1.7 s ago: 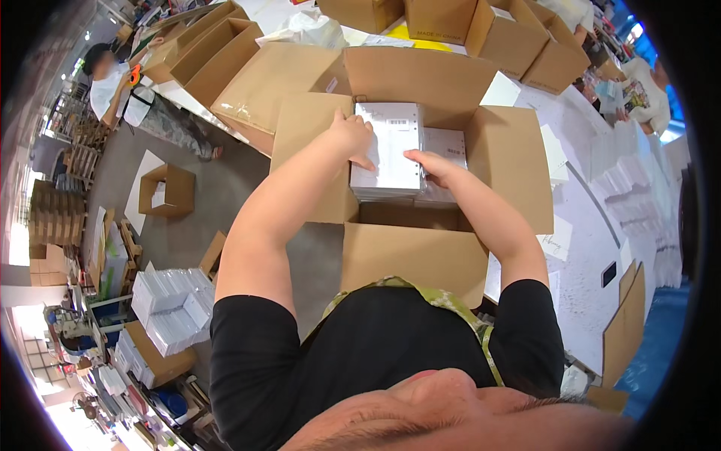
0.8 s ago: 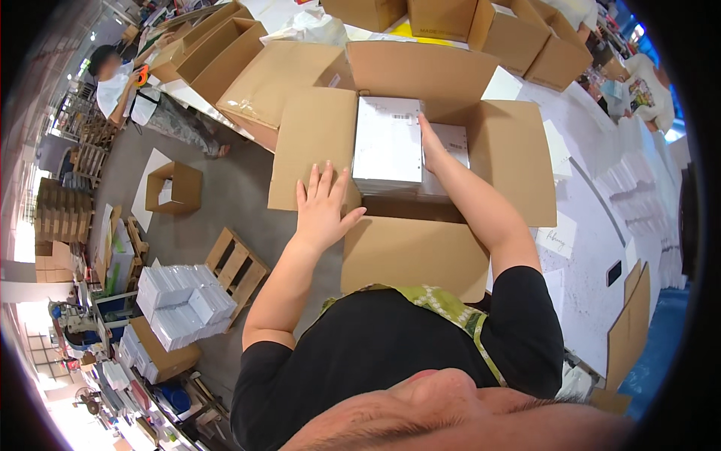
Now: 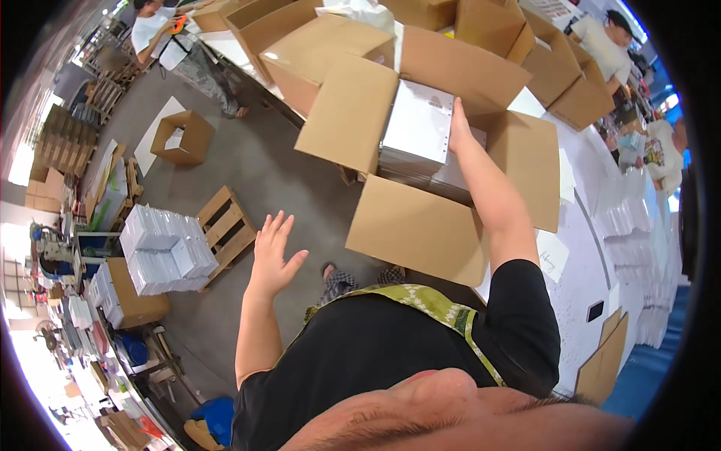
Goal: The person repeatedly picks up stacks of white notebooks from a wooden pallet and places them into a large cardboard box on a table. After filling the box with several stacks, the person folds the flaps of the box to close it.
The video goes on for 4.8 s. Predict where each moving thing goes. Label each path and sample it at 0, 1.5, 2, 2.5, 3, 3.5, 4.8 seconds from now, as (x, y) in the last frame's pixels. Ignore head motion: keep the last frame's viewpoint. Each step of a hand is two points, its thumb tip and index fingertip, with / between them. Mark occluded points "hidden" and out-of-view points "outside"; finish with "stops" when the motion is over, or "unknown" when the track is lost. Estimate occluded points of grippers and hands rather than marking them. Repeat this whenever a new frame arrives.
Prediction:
stack of white wrapped notebooks: (150, 228) (150, 228) (150, 228) (150, 222) (161, 219) (166, 231) (405, 357)
left hand: (305, 254)/(290, 218) (159, 286)/(163, 286) (149, 245)/(162, 251) (149, 239)/(157, 246) (162, 247)/(172, 250) (160, 249)/(172, 247) (356, 343)/(403, 320)
right hand: (456, 97)/(430, 104) (138, 197)/(144, 196) (152, 211)/(163, 209) (154, 216)/(159, 222) (163, 213)/(172, 218) (163, 226)/(176, 229) (366, 368)/(388, 358)

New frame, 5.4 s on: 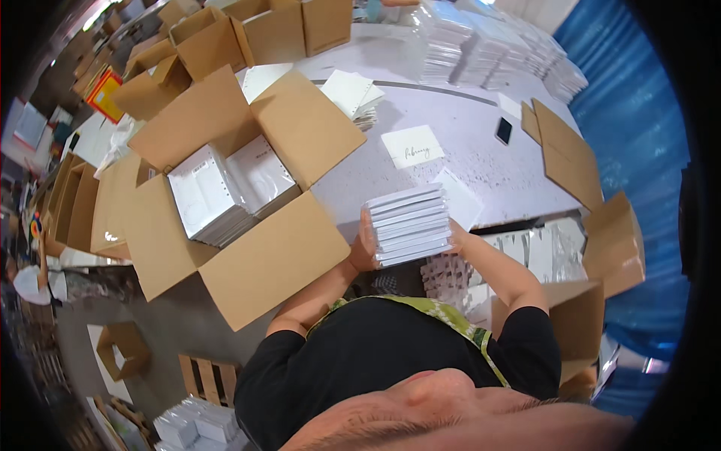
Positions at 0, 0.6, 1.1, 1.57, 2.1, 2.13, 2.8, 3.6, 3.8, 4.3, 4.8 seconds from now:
stack of white wrapped notebooks: (408, 224) (402, 202) (406, 201) (409, 195) (406, 194) (406, 194) (404, 193) (405, 194) (411, 196) (406, 205) (402, 206)
left hand: (394, 249)/(393, 222) (393, 227)/(380, 200) (396, 227)/(380, 194) unknown
right hand: (427, 222)/(413, 217) (436, 225)/(436, 194) (434, 241)/(430, 231) (429, 233)/(422, 213) (424, 233)/(418, 199) (423, 233)/(418, 199) (422, 223)/(416, 187) (428, 224)/(417, 190) (414, 198)/(406, 167) (428, 214)/(413, 190) (425, 224)/(407, 195)

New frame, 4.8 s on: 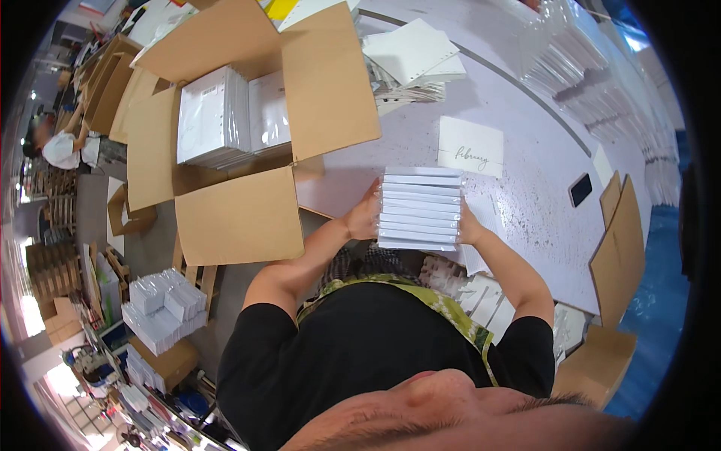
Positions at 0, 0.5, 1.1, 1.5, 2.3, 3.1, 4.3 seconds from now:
stack of white wrapped notebooks: (420, 209) (426, 205) (380, 186) (224, 80) (225, 80) (251, 95) (265, 98)
left hand: (389, 209)/(401, 203) (403, 218)/(414, 188) (355, 218)/(364, 154) (212, 74)/(239, 73) (216, 72)/(240, 74) (252, 90)/(237, 77) (262, 84)/(247, 60)
right hand: (438, 236)/(437, 197) (452, 218)/(443, 201) (490, 169)/(459, 141) (275, 37)/(279, 51) (264, 41)/(268, 55) (261, 90)/(261, 64) (278, 65)/(286, 43)

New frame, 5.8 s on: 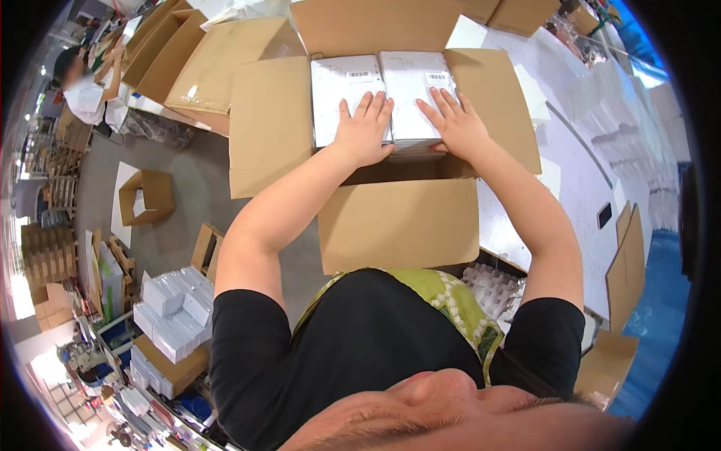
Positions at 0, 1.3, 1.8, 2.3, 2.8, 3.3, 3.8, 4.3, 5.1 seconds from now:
smaller stack of white wrapped notebooks: (163, 293) (163, 293) (163, 293) (163, 293) (163, 293) (165, 295) (162, 298) (164, 297) (136, 313)
left hand: (389, 148)/(386, 101) (258, 309)/(239, 289) (252, 362)/(238, 354) (229, 369)/(220, 363) (208, 343)/(205, 338) (210, 354)/(210, 350) (207, 349)/(208, 345) (211, 349)/(211, 344) (143, 319)/(151, 297)

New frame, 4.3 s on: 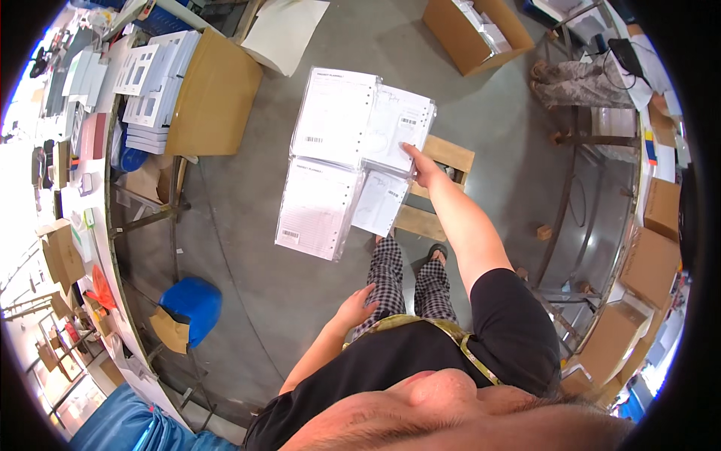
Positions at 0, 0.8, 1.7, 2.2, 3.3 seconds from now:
smaller stack of white wrapped notebooks: (398, 130) (534, 327) outside outside outside
left hand: (377, 304)/(372, 284) (503, 310)/(517, 274) outside outside outside/(492, 450)
right hand: (403, 144)/(399, 148) (488, 358)/(524, 332) outside outside outside

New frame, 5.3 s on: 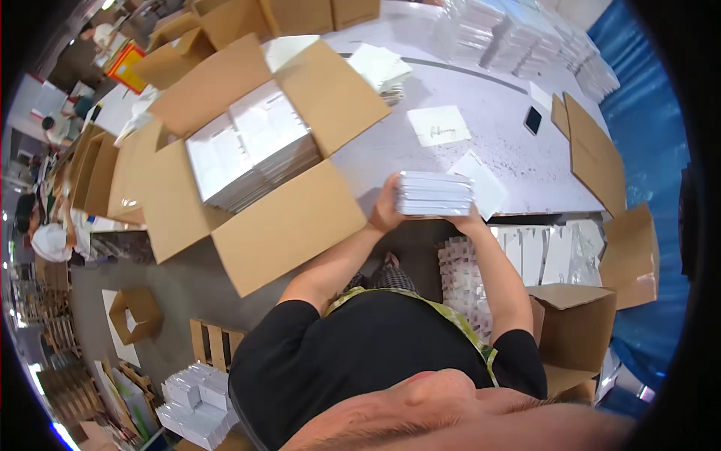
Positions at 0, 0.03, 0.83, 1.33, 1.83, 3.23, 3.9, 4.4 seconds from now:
smaller stack of white wrapped notebooks: (435, 194) (430, 190) (421, 177) (416, 179) (431, 139) (220, 151) (217, 191) (221, 191)
left hand: (418, 210)/(403, 174) (415, 209)/(400, 173) (411, 202)/(397, 174) (413, 201)/(397, 174) (428, 199)/(376, 124) (231, 182)/(202, 158) (216, 220)/(195, 165) (210, 222)/(204, 181)
right hand: (437, 211)/(445, 183) (435, 211)/(441, 184) (444, 196)/(448, 148) (441, 193)/(425, 155) (490, 156)/(441, 83) (230, 132)/(201, 115) (243, 195)/(208, 169) (234, 199)/(211, 165)

